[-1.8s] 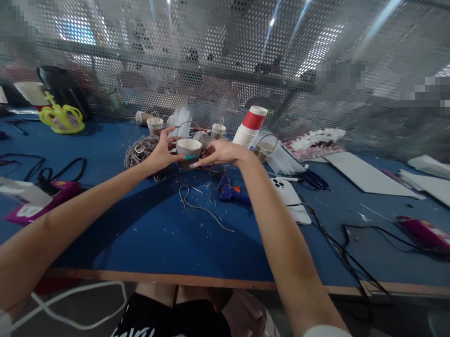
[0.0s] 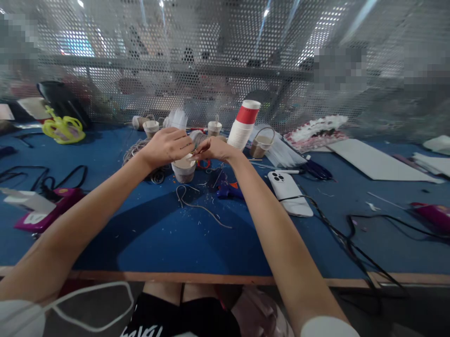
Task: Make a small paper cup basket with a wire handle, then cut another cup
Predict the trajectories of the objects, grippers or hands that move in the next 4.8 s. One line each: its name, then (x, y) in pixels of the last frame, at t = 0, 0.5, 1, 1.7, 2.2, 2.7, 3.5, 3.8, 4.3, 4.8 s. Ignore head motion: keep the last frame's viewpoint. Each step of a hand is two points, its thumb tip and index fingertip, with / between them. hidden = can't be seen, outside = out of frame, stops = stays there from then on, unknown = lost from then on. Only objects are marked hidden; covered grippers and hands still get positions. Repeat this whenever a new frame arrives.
twine-wrapped paper cup basket with handle: (184, 169) (184, 169) (185, 170) (185, 170) (185, 168) (185, 168) (185, 169) (186, 166) (187, 159) (187, 150)
left hand: (196, 142)/(189, 145) (194, 148)/(189, 153) (190, 148)/(189, 153) (189, 150)/(187, 154) (188, 144)/(183, 146) (185, 145)/(183, 148) (175, 167)/(180, 164) (178, 172)/(189, 147) (188, 173)/(196, 146) (189, 164)/(198, 131)
right hand: (192, 161)/(193, 156) (192, 161)/(194, 156) (193, 161)/(193, 156) (193, 163)/(195, 157) (195, 160)/(196, 156) (192, 151)/(193, 151) (188, 148)/(192, 152) (182, 153)/(190, 156) (184, 149)/(195, 154) (183, 138)/(197, 146)

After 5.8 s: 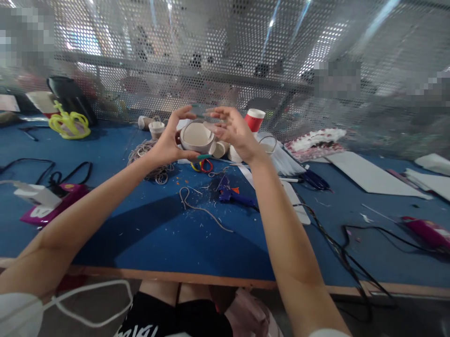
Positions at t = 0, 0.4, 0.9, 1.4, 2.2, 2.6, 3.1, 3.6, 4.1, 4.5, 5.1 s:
twine-wrapped paper cup basket with handle: (197, 139) (198, 179) (196, 184) stops
left hand: (201, 159)/(193, 108) (205, 196)/(190, 156) (191, 187)/(187, 169) (194, 180)/(194, 182) (194, 177)/(191, 180) (194, 176)/(192, 183) (190, 169)/(190, 181) (192, 169)/(190, 181) (196, 195)/(199, 175) (195, 193)/(200, 167) (200, 197)/(194, 184)
right hand: (209, 128)/(209, 112) (196, 171)/(196, 161) (194, 170)/(194, 163) (196, 174)/(193, 163) (201, 173)/(201, 172) (201, 172)/(199, 173) (200, 171)/(199, 162) (198, 172)/(196, 164) stops

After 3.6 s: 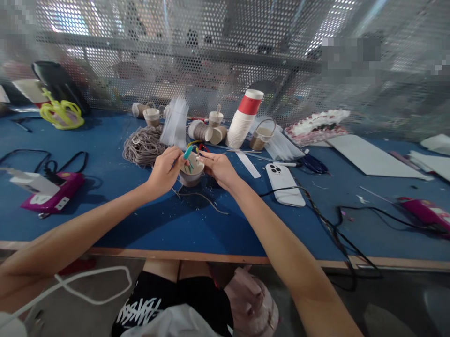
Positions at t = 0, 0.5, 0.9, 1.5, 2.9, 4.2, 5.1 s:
left hand: (187, 153)/(187, 166) (192, 180)/(195, 159) (191, 178)/(196, 152) (197, 182)/(191, 170) (192, 171)/(190, 173) (187, 175)/(183, 173) (186, 177)/(183, 175)

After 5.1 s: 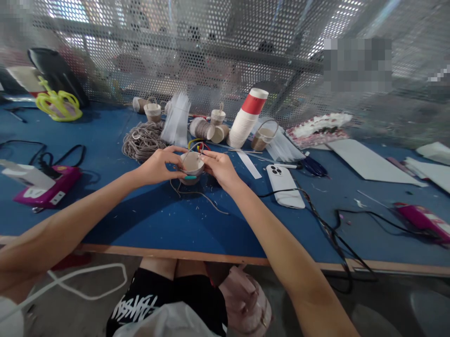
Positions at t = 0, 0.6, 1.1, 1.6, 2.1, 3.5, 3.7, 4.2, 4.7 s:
right hand: (196, 155)/(196, 149) (195, 156)/(192, 155) (194, 155)/(191, 156) (192, 155)/(193, 158) (195, 156)/(192, 150) (195, 170)/(190, 162) (195, 168)/(191, 162) (197, 167)/(194, 164) (199, 171)/(190, 161)

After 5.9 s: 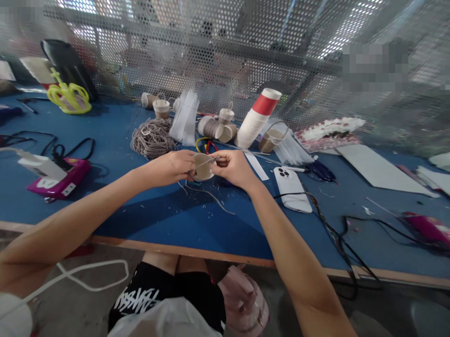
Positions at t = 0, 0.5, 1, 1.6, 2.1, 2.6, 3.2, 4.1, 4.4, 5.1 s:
left hand: (194, 175)/(196, 179) (194, 174)/(198, 178) (195, 174)/(198, 178) (197, 175)/(200, 175) (197, 174)/(198, 174) (196, 174)/(194, 175) (194, 172)/(192, 171) (194, 166)/(192, 166) (196, 173)/(196, 171) (201, 178)/(198, 175)
right hand: (208, 167)/(202, 160) (208, 171)/(203, 162) (208, 171)/(202, 162) (207, 174)/(200, 163) (205, 171)/(200, 160) (215, 165)/(207, 149) (223, 158)/(218, 147) (219, 150)/(220, 135) (211, 152)/(221, 156) (215, 154)/(215, 161)

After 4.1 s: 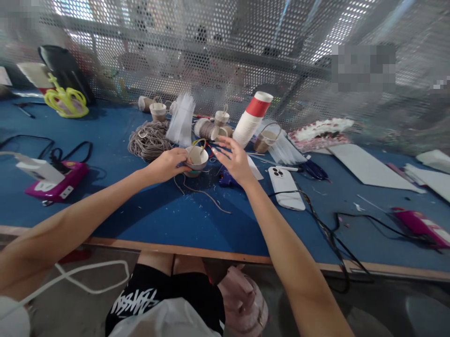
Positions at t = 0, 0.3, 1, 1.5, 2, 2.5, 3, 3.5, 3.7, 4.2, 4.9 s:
twine-wrapped paper cup basket with handle: (196, 161) (201, 166) (203, 169) (202, 169) (202, 169) (198, 155) (200, 156) (198, 156) (199, 156) (204, 153) (201, 157)
left hand: (190, 167)/(189, 167) (193, 174)/(193, 172) (197, 178)/(194, 176) (196, 178)/(192, 177) (194, 177)/(191, 176) (194, 167)/(191, 164) (192, 165)/(190, 166) (195, 167)/(187, 166) (193, 164)/(187, 164) (190, 181)/(194, 157) (190, 175)/(194, 162)
right hand: (214, 151)/(215, 136) (207, 153)/(216, 157) (211, 155)/(211, 162) (209, 155)/(210, 157) (207, 155)/(210, 159) (213, 160)/(207, 143) (193, 172)/(200, 139) (191, 168)/(199, 137) (192, 165)/(200, 136) (198, 163)/(209, 132) (193, 168)/(207, 132)

